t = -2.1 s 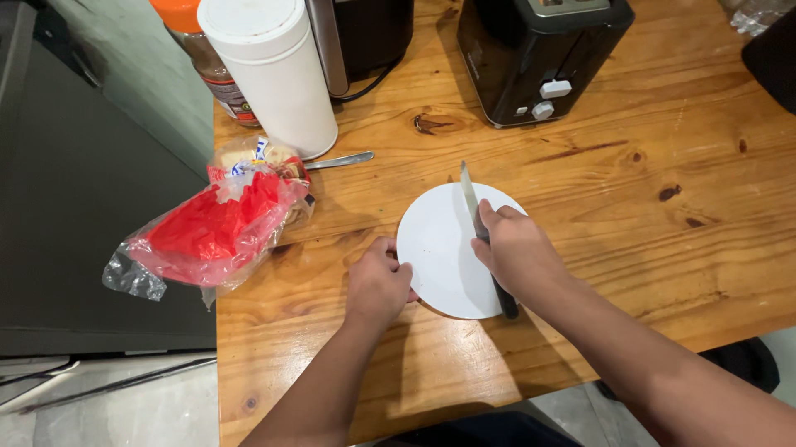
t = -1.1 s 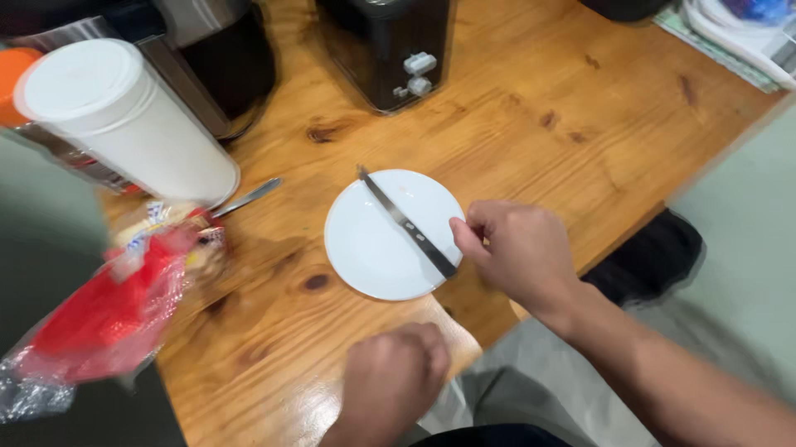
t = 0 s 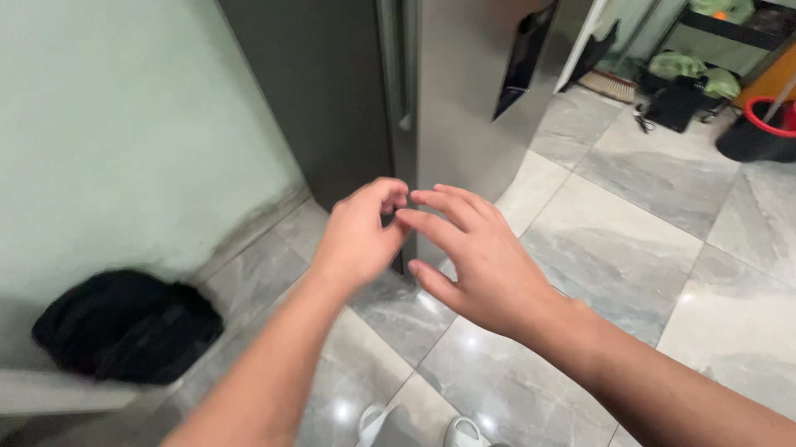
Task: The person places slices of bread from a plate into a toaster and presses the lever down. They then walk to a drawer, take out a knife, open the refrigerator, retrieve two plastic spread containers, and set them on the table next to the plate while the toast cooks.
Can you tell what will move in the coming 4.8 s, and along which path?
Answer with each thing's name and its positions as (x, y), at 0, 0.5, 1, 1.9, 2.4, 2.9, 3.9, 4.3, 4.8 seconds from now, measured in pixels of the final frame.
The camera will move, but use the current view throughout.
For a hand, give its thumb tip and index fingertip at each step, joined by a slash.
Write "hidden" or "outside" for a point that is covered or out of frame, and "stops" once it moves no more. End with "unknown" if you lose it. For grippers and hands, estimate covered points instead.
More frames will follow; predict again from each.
steel refrigerator door: (479, 106) (488, 71) (481, 64) (628, 93) (597, 69) (575, 51) stops
left hand: (408, 211)/(402, 185) (447, 70)/(406, 49) (431, 54)/(408, 63) (722, 163)/(704, 138) (568, 127)/(559, 123) (485, 106)/(476, 98) (436, 80)/(424, 73) (433, 75)/(422, 68) (433, 74)/(422, 68)
right hand: (416, 268)/(403, 213) (467, 137)/(456, 93) (476, 92)/(471, 34) (735, 17)/outside unknown

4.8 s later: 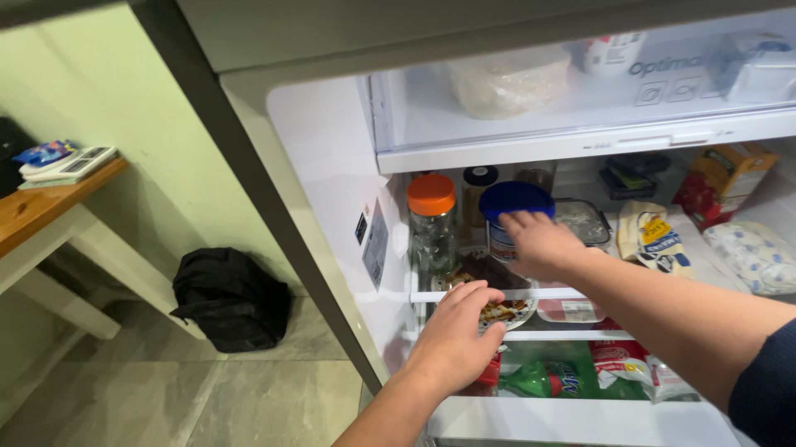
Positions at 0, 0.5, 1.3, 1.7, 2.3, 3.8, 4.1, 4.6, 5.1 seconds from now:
tub with blue lid: (515, 214) (517, 238) (531, 327) (543, 334) (579, 337) outside outside (638, 341) (618, 310)
fridge drawer with clear flap: (597, 106) (597, 106) (597, 106) (597, 106) (597, 106) (597, 106) (597, 106) (597, 106) (712, 91)
left hand: (501, 328)/(497, 299) (502, 331)/(499, 299) (574, 414)/(517, 302) (583, 442)/(520, 300) outside/(552, 300) outside outside outside/(620, 325) (685, 421)/(599, 274)
right hand: (515, 266)/(507, 216) (534, 246)/(524, 230) (592, 429)/(589, 387) (656, 286)/(649, 266) (733, 130)/(684, 162) unknown

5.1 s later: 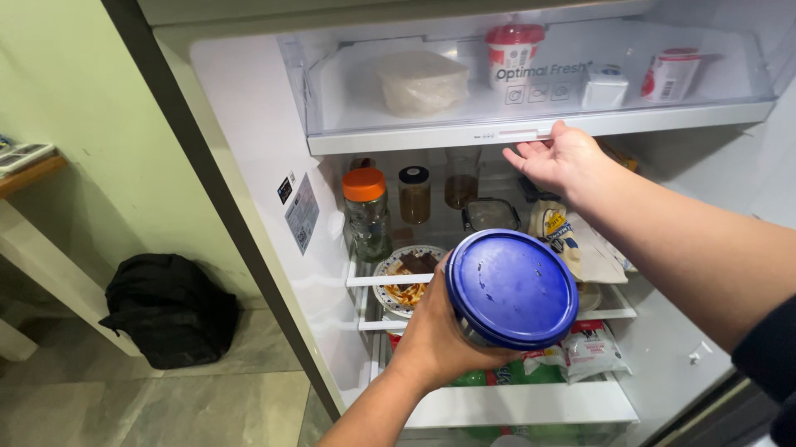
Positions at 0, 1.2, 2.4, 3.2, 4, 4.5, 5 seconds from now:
tub with blue lid: (511, 292) (527, 295) (548, 285) (541, 306) (536, 316) (539, 301) (522, 288)
white tub with red lid: (512, 56) (512, 56) (533, 93) (566, 100) (609, 190) (580, 153) (574, 165)
fridge drawer with clear flap: (535, 99) (516, 148) (516, 148) (516, 148) (516, 148) (553, 116) (538, 140)
left hand: (523, 359)/(469, 247) (519, 350)/(488, 236) (541, 343)/(496, 228) (547, 373)/(496, 247) (542, 386)/(487, 257) (551, 375)/(493, 252) (543, 353)/(478, 247)
right hand: (562, 125)/(533, 126) (581, 157)/(561, 181) (509, 92)/(526, 76) (546, 136)/(543, 101) (596, 239)/(594, 186) (562, 204)/(572, 147) (550, 204)/(574, 149)

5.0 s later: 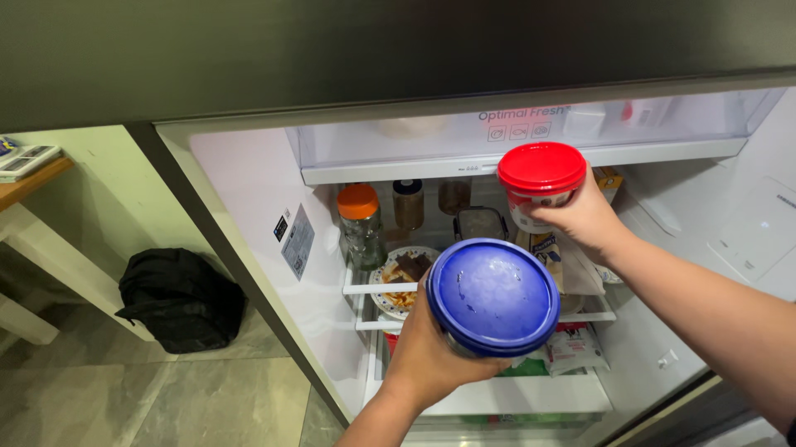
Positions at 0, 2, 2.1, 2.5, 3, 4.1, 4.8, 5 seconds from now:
steel refrigerator door: (740, 428) (740, 428) hidden hidden hidden outside (385, 399) outside
tub with blue lid: (493, 302) hidden hidden hidden hidden hidden outside outside
white tub with red lid: (541, 184) hidden hidden hidden hidden hidden outside outside

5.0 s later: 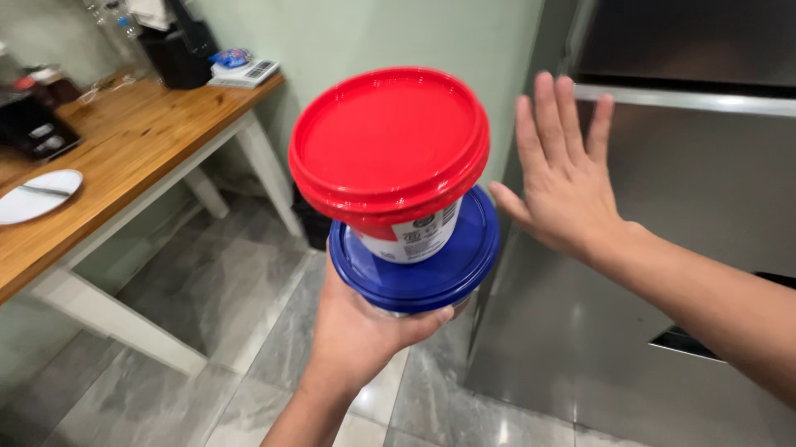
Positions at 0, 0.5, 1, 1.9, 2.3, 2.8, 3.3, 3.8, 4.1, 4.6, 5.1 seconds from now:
white plate: (37, 196) (37, 196) (37, 196) (37, 196) (37, 196) (37, 196) (37, 196) (37, 196) (37, 196) (106, 168) (113, 177)
tub with blue lid: (413, 273) (165, 209) (24, 154) outside outside outside outside (0, 124) (1, 125) (15, 121) (15, 121)
white tub with red lid: (392, 160) (134, 136) (24, 104) outside (20, 78) (47, 103) (70, 122) (67, 128) (68, 130) (77, 121) (77, 121)
left hand: (448, 312)/(372, 217) (256, 252)/(209, 196) (136, 202)/(91, 168) (52, 143)/(7, 140) (43, 142)/outside (49, 148)/(8, 147) (64, 161)/(23, 161) (69, 166)/(26, 166) (70, 168)/(31, 168) (93, 201)/(97, 206) (99, 212)/(101, 215)
right hand: (492, 182)/(525, 93) (220, 142)/(257, 74) (95, 167)/(111, 114) (34, 98)/(30, 73) (65, 120)/(68, 95) (81, 140)/(90, 120) (103, 158)/(111, 139) (100, 163)/(107, 144) (103, 166)/(107, 147) (154, 165)/(156, 168) (126, 167)/(131, 159)

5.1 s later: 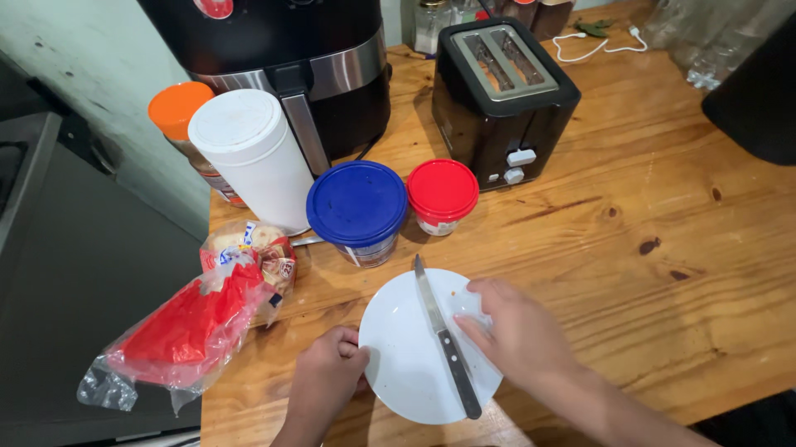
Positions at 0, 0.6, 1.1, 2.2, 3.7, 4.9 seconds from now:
table knife with black handle: (445, 337) (438, 320) (440, 320) (404, 302) stops
white plate: (432, 345) (436, 330) (436, 331) (363, 340) stops
left hand: (366, 351)/(364, 348) (375, 331)/(376, 330) (375, 329)/(372, 332) (540, 271)/(524, 293) (487, 233)/(472, 203) (471, 267)/(458, 241)
right hand: (460, 321)/(471, 288) (453, 340)/(455, 322) (449, 339)/(453, 319) (565, 259)/(560, 257) (509, 248)/(500, 220) (518, 249)/(510, 229)

